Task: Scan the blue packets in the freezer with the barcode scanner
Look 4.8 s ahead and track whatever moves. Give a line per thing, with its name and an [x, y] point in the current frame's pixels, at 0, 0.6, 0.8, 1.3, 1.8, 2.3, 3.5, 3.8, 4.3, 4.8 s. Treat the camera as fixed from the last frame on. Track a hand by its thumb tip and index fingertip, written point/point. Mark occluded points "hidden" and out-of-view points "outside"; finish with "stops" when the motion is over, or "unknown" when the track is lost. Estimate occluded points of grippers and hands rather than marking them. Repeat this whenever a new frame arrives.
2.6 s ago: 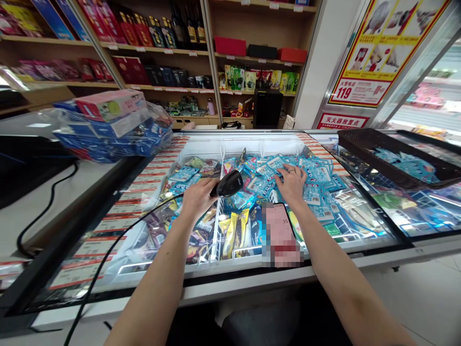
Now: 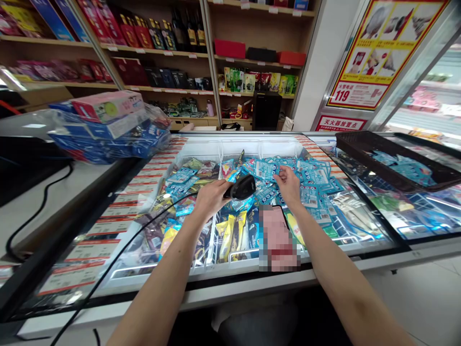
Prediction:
black corded barcode scanner: [242, 187] [241, 186] [241, 187] [236, 188] [235, 188] [234, 188] [203, 191] [173, 188] [143, 183] [145, 183]
small blue packet: [266, 172] [263, 175] [263, 174] [265, 177] [264, 178] [262, 181] [254, 190] hidden hidden hidden
left hand: [230, 195]/[233, 186] [229, 197]/[231, 186] [229, 197]/[232, 186] [224, 196]/[227, 187] [223, 197]/[225, 186] [223, 196]/[225, 186] [189, 202]/[194, 191] [163, 202]/[162, 191] [138, 198]/[134, 190] [139, 198]/[136, 189]
right hand: [276, 175]/[278, 168] [272, 178]/[274, 172] [272, 178]/[274, 172] [277, 177]/[279, 169] [267, 183]/[276, 174] [269, 181]/[277, 179] [258, 179]/[259, 179] [230, 187]/[229, 183] [189, 196]/[187, 177] [174, 205]/[175, 185]

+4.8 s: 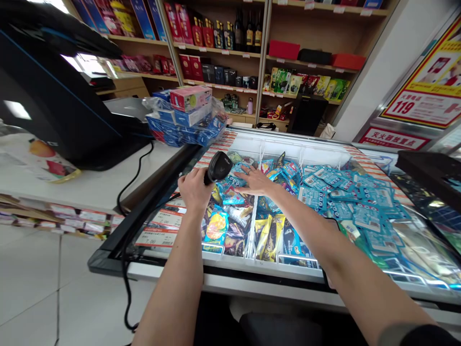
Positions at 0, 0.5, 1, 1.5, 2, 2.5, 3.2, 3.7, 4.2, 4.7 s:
black corded barcode scanner: [218, 167] [241, 176] [253, 182] [275, 187] [292, 186] [289, 186] [291, 186] [289, 183] [289, 184] [282, 181]
small blue packet: [240, 172] [273, 183] [280, 179] [307, 180] [318, 177] [316, 176] [316, 176] [313, 173] [314, 174] [331, 171]
left hand: [212, 179]/[210, 170] [230, 187]/[232, 177] [240, 191]/[244, 181] [260, 192]/[265, 184] [279, 193]/[283, 182] [276, 193]/[280, 183] [278, 192]/[283, 183] [274, 190]/[280, 180] [276, 190]/[280, 181] [272, 188]/[274, 178]
right hand: [236, 192]/[235, 174] [281, 187]/[274, 182] [286, 189]/[286, 172] [326, 180]/[322, 179] [338, 177]/[332, 176] [336, 178]/[329, 176] [334, 178]/[327, 175] [330, 177]/[324, 174] [330, 177]/[324, 174] [351, 174]/[342, 170]

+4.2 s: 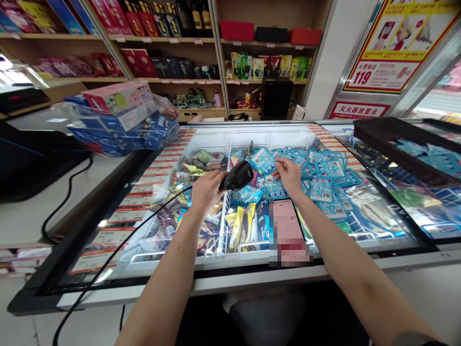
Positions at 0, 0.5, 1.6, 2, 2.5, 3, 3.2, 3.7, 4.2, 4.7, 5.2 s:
black corded barcode scanner: [238, 177] [232, 175] [215, 169] [211, 167] [216, 169] [233, 175] [238, 175] [244, 177] stops
small blue packet: [264, 161] [277, 156] [275, 167] [275, 167] hidden hidden hidden hidden hidden hidden hidden
small blue packet: [227, 186] [227, 186] [227, 186] [228, 183] [248, 168] [258, 168] [259, 168] [260, 168] [260, 168] [264, 166] [291, 158]
left hand: [224, 186]/[229, 176] [220, 184]/[223, 174] [206, 182]/[206, 171] [203, 180]/[202, 170] [207, 181]/[207, 169] [221, 184]/[223, 174] [227, 186]/[229, 175] [231, 187]/[234, 176] stops
right hand: [277, 162]/[274, 159] [292, 155]/[288, 152] [271, 167]/[268, 165] [233, 185]/[237, 172] [254, 172]/[256, 162] [268, 166]/[267, 162] [267, 166]/[267, 163] [267, 167]/[267, 164] [267, 168]/[266, 164] [274, 163]/[274, 158] [302, 157]/[304, 153]

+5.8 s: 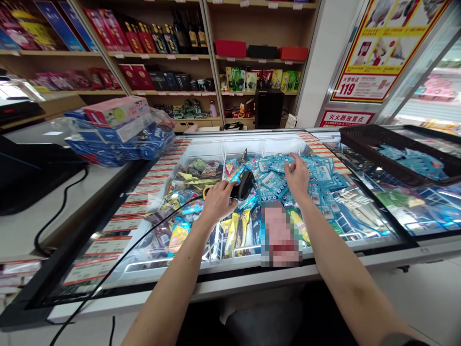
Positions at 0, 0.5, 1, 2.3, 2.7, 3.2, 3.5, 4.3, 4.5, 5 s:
black corded barcode scanner: [243, 186] [244, 187] [251, 192] [263, 177] [352, 155] [331, 158] [318, 150] [294, 164] stops
small blue packet: hidden hidden hidden hidden [275, 184] [275, 184] [275, 182] [272, 181] [266, 176] [238, 168]
left hand: [234, 199]/[237, 183] [237, 191]/[231, 165] [211, 168]/[242, 205] [256, 200]/[251, 184] [254, 206]/[259, 189] [260, 183]/[258, 178] [270, 180]/[263, 176] [274, 188]/[264, 177] [266, 181]/[259, 173] [235, 168]/[234, 163]
right hand: [289, 165]/[291, 154] [274, 175]/[277, 147] [292, 166]/[278, 190] unknown

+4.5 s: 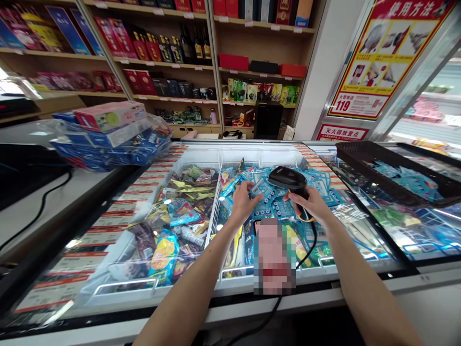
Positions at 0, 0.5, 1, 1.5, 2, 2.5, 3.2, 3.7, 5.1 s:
black corded barcode scanner: [290, 181] [289, 182] [282, 186] [294, 161] [273, 188] [265, 194] [264, 193] [262, 193] [271, 188]
small blue packet: [262, 190] [232, 181] [232, 177] [235, 181] [233, 182] [234, 182] [235, 181] [235, 181] [210, 187]
left hand: [262, 196]/[254, 187] [230, 181]/[229, 176] [231, 183]/[226, 176] [229, 181]/[225, 174] [229, 184]/[222, 174] [228, 183]/[221, 174] [229, 183]/[223, 173] [229, 183]/[222, 173] [255, 207]/[244, 202]
right hand: [290, 196]/[289, 197] [289, 198]/[287, 200] [285, 202]/[284, 201] [289, 177]/[293, 169] [284, 197]/[280, 185] [276, 201]/[273, 190] [274, 200]/[273, 191] [272, 200]/[270, 190] [279, 197]/[278, 186]

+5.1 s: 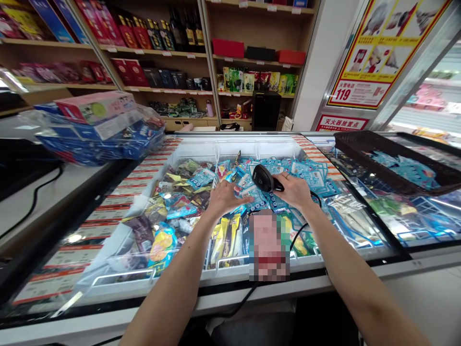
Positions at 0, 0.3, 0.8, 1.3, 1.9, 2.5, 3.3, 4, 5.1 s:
black corded barcode scanner: [266, 180] [266, 179] [265, 180] [265, 180] [259, 184] [257, 189] [260, 186] [265, 181] [266, 181]
small blue packet: [249, 185] [249, 185] [246, 186] [230, 175] [230, 176] [230, 177] [209, 182] [189, 184] [189, 184]
small blue packet: hidden hidden hidden hidden hidden hidden hidden [245, 180] [228, 171]
left hand: [250, 199]/[239, 194] [248, 199]/[238, 191] [253, 202]/[239, 186] [231, 180]/[223, 168] [228, 178]/[226, 169] [228, 178]/[229, 169] [217, 182]/[216, 176] [236, 181]/[229, 177] [222, 174]/[215, 163]
right hand: [274, 188]/[273, 178] [275, 188]/[273, 177] [274, 189]/[273, 177] [275, 189]/[273, 178] [270, 193]/[268, 180] [268, 196]/[267, 185] [270, 194]/[268, 183] [275, 190]/[274, 179] [275, 189]/[275, 179]

